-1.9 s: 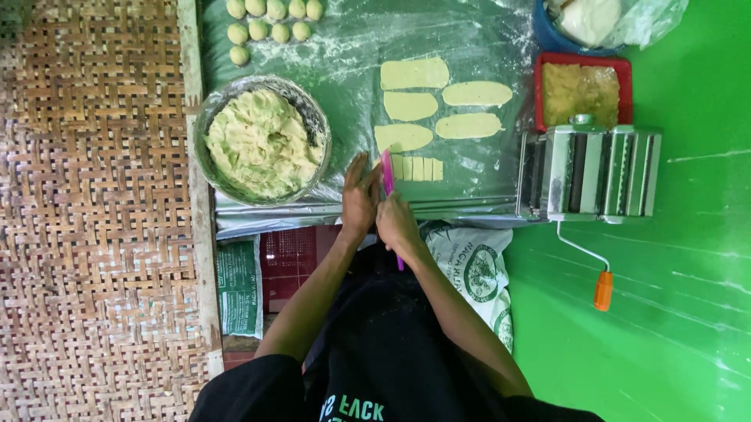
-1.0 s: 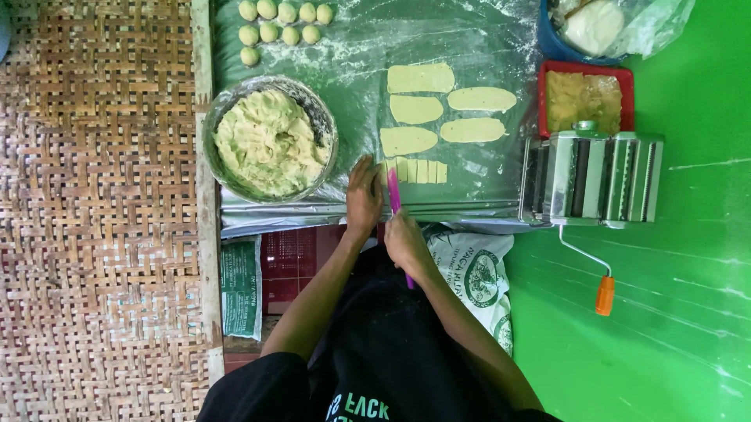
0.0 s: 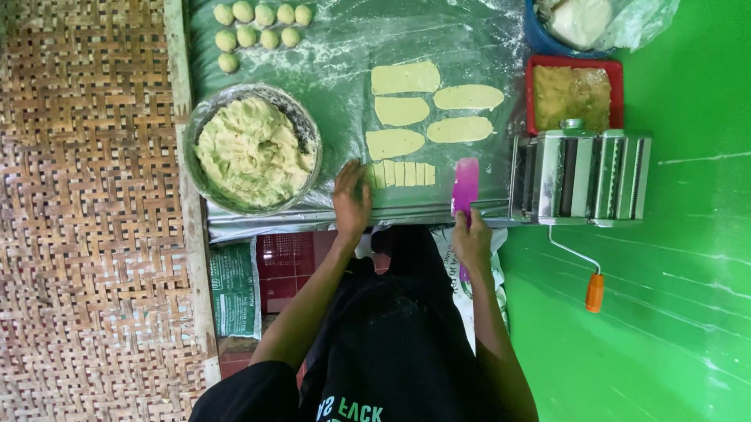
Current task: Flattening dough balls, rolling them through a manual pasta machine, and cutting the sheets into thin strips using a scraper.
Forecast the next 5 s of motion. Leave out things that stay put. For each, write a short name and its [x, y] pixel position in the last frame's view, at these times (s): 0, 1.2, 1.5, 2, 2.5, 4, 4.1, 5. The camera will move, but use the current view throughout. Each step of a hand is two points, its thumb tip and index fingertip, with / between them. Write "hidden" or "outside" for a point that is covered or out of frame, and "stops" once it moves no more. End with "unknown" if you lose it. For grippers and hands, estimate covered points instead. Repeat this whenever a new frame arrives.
pink plastic dough scraper: [465, 190] [484, 153] [487, 146] [474, 150] [475, 179] [409, 182] [393, 179] [392, 171]
left hand: [365, 182]/[365, 167] [465, 158]/[467, 138] [468, 158]/[471, 138] [472, 160]/[474, 134] [456, 153]/[467, 134] [309, 191]/[297, 191] [300, 193]/[288, 195] [257, 184]/[255, 183]
right hand: [453, 214]/[455, 216] [488, 178]/[485, 177] [490, 174]/[488, 169] [473, 181]/[475, 174] [477, 214]/[476, 210] [422, 218]/[418, 209] [410, 214]/[407, 207] [405, 194]/[402, 194]

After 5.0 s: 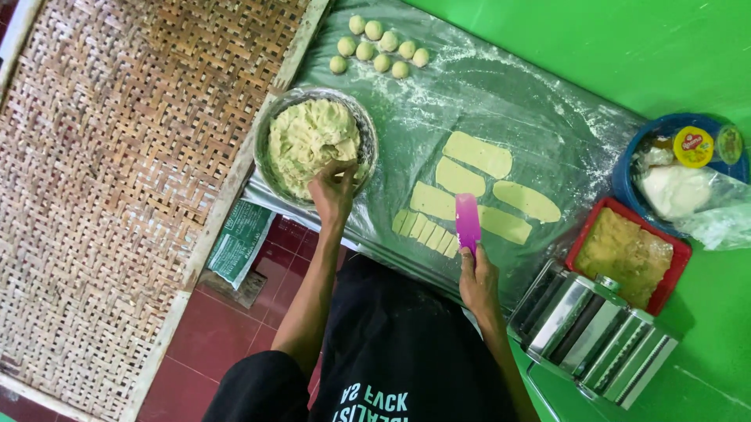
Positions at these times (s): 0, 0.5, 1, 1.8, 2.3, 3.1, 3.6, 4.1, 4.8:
pink plastic dough scraper: [468, 223] [461, 219] [465, 223] [471, 226] [469, 225] [502, 225] [539, 263] [536, 251] [526, 246]
left hand: [356, 168]/[355, 166] [353, 171]/[351, 166] [354, 183]/[352, 181] [346, 179]/[345, 176] [355, 194]/[355, 192] [360, 254]/[368, 231] [359, 269]/[368, 258] [516, 244]/[524, 235] [522, 246]/[535, 233]
right hand: [468, 249]/[465, 246] [460, 247]/[461, 244] [463, 249]/[462, 254] [468, 254]/[469, 253] [465, 252]/[469, 248] [492, 254]/[486, 255] [521, 281]/[516, 287] [513, 277]/[512, 277] [502, 275]/[513, 268]

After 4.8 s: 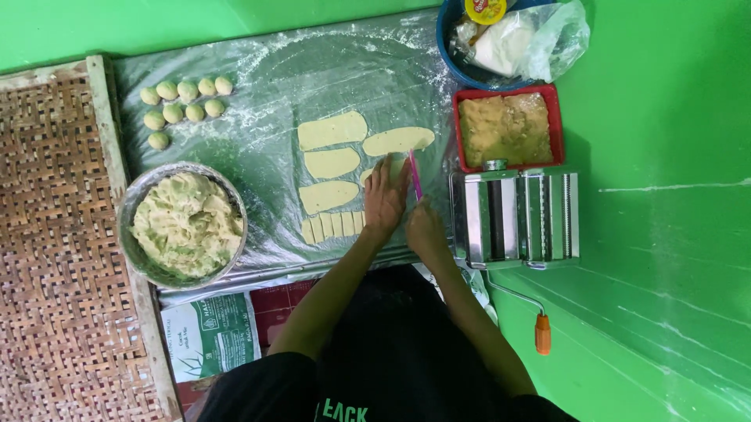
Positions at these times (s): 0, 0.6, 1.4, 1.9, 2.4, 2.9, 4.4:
right hand: [413, 215]/[421, 201] [414, 210]/[419, 207] [410, 210]/[414, 205] [414, 219]/[416, 219] [418, 212]/[420, 212] [407, 213]/[416, 199] [406, 205]/[413, 197]

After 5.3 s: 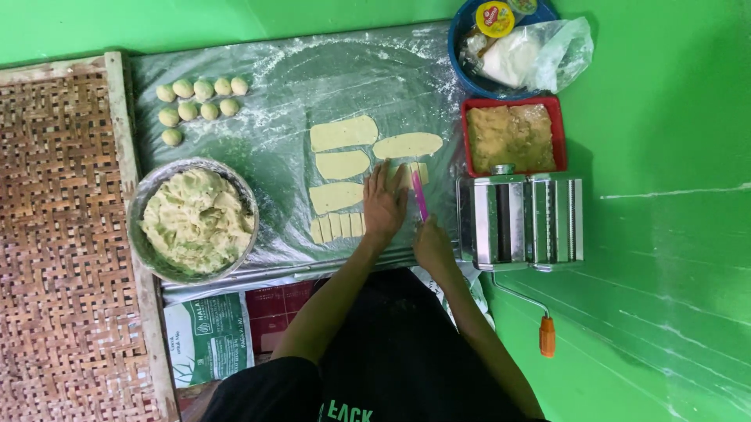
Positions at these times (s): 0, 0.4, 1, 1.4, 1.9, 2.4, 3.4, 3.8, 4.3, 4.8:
pink plastic dough scraper: [419, 196] [415, 176] [422, 205] [412, 190] [410, 189] [408, 188] [409, 185] [410, 186] [410, 187] [413, 194]
right hand: [419, 229]/[426, 224] [413, 211]/[420, 203] [425, 229]/[423, 237] [410, 223]/[415, 219] [409, 227]/[419, 214] [408, 218]/[417, 210] [408, 218]/[414, 213] [409, 219]/[420, 208] [410, 225]/[413, 219] [411, 236]/[418, 225]

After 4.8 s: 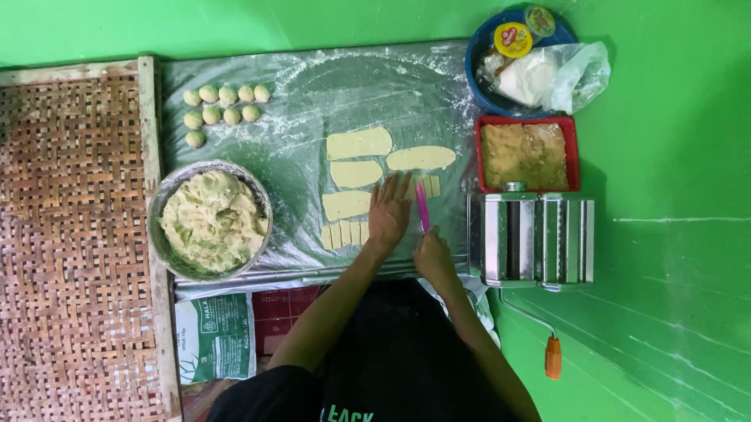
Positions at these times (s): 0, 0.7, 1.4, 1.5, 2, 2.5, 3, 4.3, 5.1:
pink plastic dough scraper: [422, 206] [426, 204] [414, 198] [415, 197] [412, 195] [412, 194] [412, 188] [420, 211] [402, 195]
left hand: [408, 202]/[408, 174] [404, 201]/[405, 181] [406, 200]/[406, 179] [409, 200]/[407, 178] [414, 214]/[409, 186] [412, 216]/[410, 187] [396, 209]/[400, 188] stops
right hand: [419, 248]/[426, 238] [424, 234]/[426, 234] [413, 235]/[423, 222] [413, 232]/[423, 221] [412, 230]/[424, 217] [412, 229]/[425, 214] [410, 224]/[424, 210] [421, 247]/[425, 240] [404, 228]/[415, 216]

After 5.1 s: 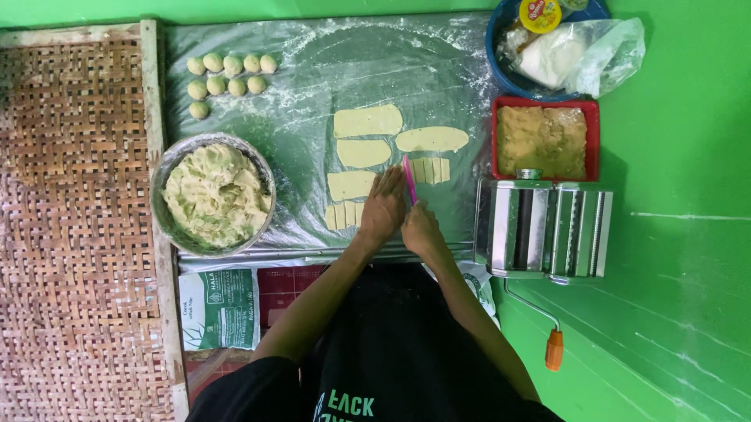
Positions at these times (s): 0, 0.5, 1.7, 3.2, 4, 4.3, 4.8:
pink plastic dough scraper: [410, 182] [412, 182] [412, 165] [416, 199] [408, 171] [407, 168] [410, 173]
left hand: [402, 200]/[408, 175] [405, 198]/[410, 174] [397, 196]/[402, 174] [395, 198]/[399, 176] [401, 201]/[400, 175] [399, 201]/[399, 175] [378, 182]/[388, 167]
right hand: [410, 216]/[422, 204] [411, 218]/[425, 204] [412, 204]/[425, 190] [412, 239]/[422, 229] [406, 208]/[422, 194] [404, 204]/[423, 189] [405, 207]/[422, 199]

